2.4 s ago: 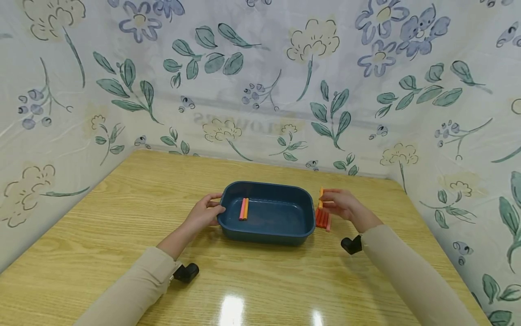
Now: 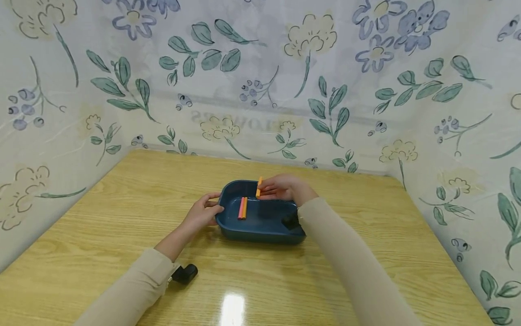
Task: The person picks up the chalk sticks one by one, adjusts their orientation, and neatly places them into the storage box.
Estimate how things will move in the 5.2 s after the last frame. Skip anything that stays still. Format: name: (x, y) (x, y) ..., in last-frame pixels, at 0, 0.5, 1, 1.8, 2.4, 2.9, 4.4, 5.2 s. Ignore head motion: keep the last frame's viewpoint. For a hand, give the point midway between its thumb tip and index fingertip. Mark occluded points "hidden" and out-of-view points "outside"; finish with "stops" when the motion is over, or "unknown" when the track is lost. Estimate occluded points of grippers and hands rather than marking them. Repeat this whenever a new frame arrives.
yellow chalk stick: (259, 187) (253, 197) (252, 203) (250, 206) stops
right hand: (246, 186) (239, 196) (238, 202) (241, 202) (251, 189) (266, 182) (312, 194) (315, 213)

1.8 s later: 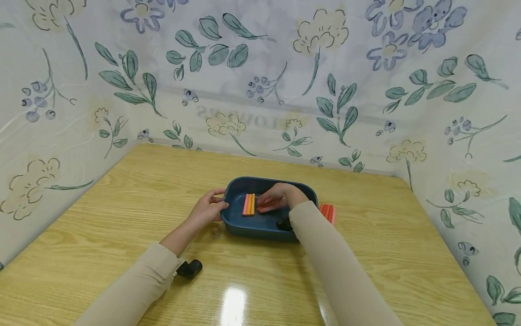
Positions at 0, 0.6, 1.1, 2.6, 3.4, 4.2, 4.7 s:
pink chalk stick: (334, 216) (334, 216) (334, 216) (334, 216) (334, 217) (336, 213) (337, 203)
right hand: (245, 200) (255, 187) (270, 180) (317, 194) (319, 213) (322, 203) (322, 192)

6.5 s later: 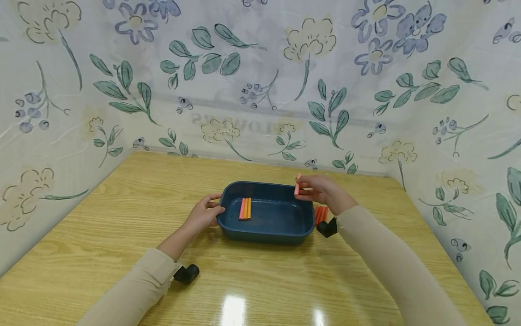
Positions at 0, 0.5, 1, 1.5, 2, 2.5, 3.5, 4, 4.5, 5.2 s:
pink chalk stick: (298, 185) (286, 184) (271, 185) (262, 190) (258, 198) (254, 207) stops
right hand: (283, 179) (272, 178) (258, 181) (248, 186) (244, 194) (240, 203) (246, 185) (259, 176) (283, 178) (309, 189)

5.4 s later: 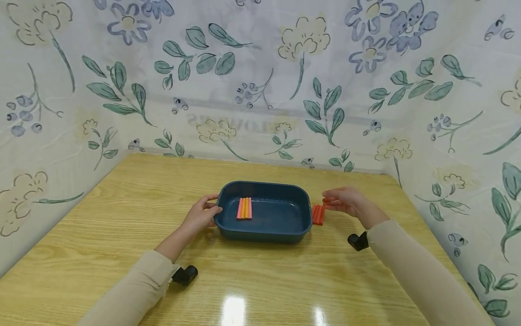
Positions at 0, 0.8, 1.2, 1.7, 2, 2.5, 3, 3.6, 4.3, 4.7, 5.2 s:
red chalk stick: (322, 216) (322, 216) (323, 215) (326, 212) (327, 204) (322, 195) (316, 189) (302, 183) (280, 180) (270, 183) (260, 191)
right hand: (310, 193) (310, 210) (310, 210) (312, 204) (312, 198) (306, 190) (300, 184) (286, 178) (265, 175) (256, 177) (246, 187)

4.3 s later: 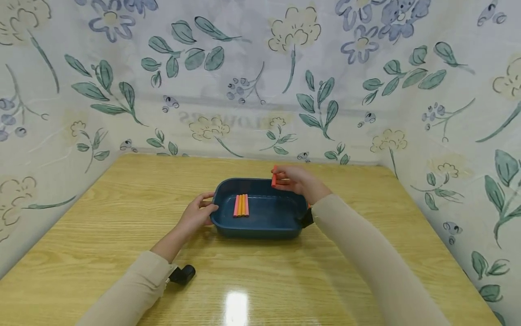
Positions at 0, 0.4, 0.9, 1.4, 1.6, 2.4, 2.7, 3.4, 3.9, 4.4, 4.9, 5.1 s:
red chalk stick: (274, 177) (264, 180) (254, 189) (254, 196) (255, 200) (250, 205) stops
right hand: (259, 171) (250, 174) (241, 185) (240, 193) (241, 196) (241, 193) (244, 184) (268, 176) (284, 177) (299, 182) (304, 191) (304, 195)

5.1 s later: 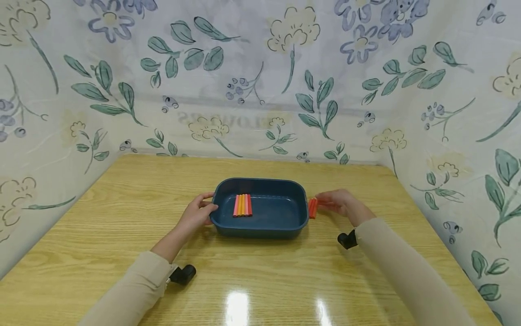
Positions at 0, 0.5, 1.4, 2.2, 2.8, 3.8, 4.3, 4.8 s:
orange-red chalk stick: (315, 208) (316, 209) (318, 204) (314, 191) (306, 182) (286, 179) (275, 179) (261, 182)
right hand: (303, 195) (304, 203) (303, 197) (300, 186) (291, 177) (271, 172) (260, 174) (249, 178)

